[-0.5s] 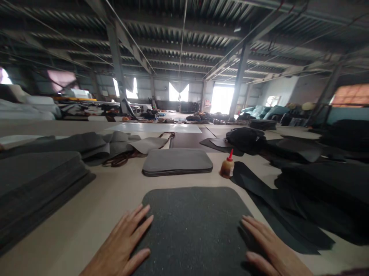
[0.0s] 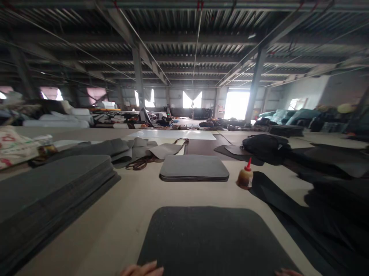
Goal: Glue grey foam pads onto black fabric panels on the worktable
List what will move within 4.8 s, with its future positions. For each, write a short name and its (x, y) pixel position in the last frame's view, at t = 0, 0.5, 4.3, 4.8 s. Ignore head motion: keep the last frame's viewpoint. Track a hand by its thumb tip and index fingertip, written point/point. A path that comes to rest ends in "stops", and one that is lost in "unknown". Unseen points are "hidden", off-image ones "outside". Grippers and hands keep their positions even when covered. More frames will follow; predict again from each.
grey foam pad with black backing: (206, 205) (197, 176) (196, 165) (196, 165)

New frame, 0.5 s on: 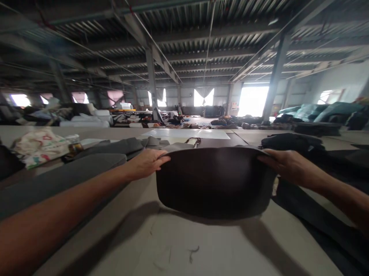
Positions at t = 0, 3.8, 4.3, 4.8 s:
grey foam pad with black backing: (214, 182) (210, 167) stops
black fabric panel: hidden outside outside (257, 264)
right hand: (258, 159)/(260, 161) outside outside unknown

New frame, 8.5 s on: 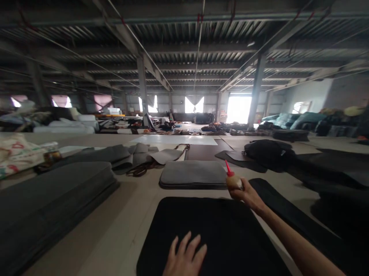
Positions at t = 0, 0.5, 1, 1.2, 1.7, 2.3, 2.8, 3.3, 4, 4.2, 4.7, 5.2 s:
glue bottle with red nozzle: (234, 184) (199, 218) (175, 244) (171, 247) (166, 244) (173, 204) (180, 192) (231, 193) (182, 194) (175, 192) (174, 191) (211, 190)
left hand: (204, 267)/(208, 248) outside/(209, 252) outside/(209, 248) outside/(208, 238) outside/(210, 240) outside/(208, 251) outside/(209, 252) outside/(204, 251) outside/(205, 253) outside/(204, 253) outside/(204, 253) outside/(205, 252)
right hand: (233, 190)/(234, 184) (202, 231)/(203, 211) (176, 240)/(179, 231) (172, 244)/(174, 234) (168, 241)/(169, 234) (174, 199)/(175, 197) (181, 187)/(182, 185) (231, 188)/(231, 186) (186, 189)/(187, 187) (178, 188)/(179, 185) (176, 186)/(177, 183) (211, 185)/(212, 182)

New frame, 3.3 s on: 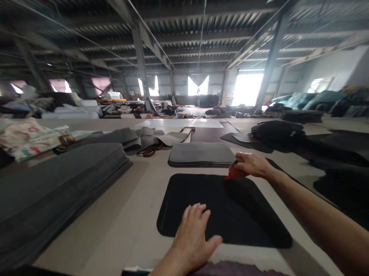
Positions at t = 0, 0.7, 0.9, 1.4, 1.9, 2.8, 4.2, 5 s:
glue bottle with red nozzle: (237, 169) (192, 169) (185, 168) (184, 167) (219, 167) (274, 178) (271, 227) (186, 215)
left hand: (220, 239)/(212, 213) (222, 241)/(213, 215) (222, 241)/(212, 215) (222, 242)/(212, 215) (219, 239)/(212, 214) (202, 214)/(193, 191) (190, 200)/(191, 189) (187, 194)/(191, 191)
right hand: (238, 164)/(238, 163) (194, 165)/(195, 163) (187, 165)/(187, 162) (185, 163)/(185, 160) (219, 162)/(219, 160) (274, 174)/(275, 172) (274, 224)/(270, 217) (189, 214)/(188, 207)

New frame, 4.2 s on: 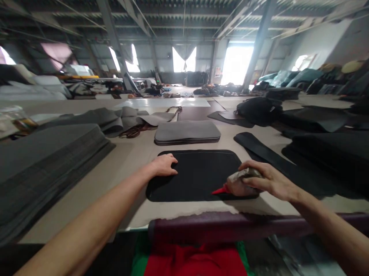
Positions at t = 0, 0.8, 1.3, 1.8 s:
glue bottle with red nozzle: (242, 183) (170, 183) (236, 149) (245, 132)
left hand: (176, 173)/(177, 163) (173, 168)/(177, 166) (156, 160)/(160, 157) (140, 169)/(140, 169)
right hand: (245, 180)/(242, 176) (174, 182)/(173, 177) (241, 147)/(240, 147) (247, 130)/(246, 132)

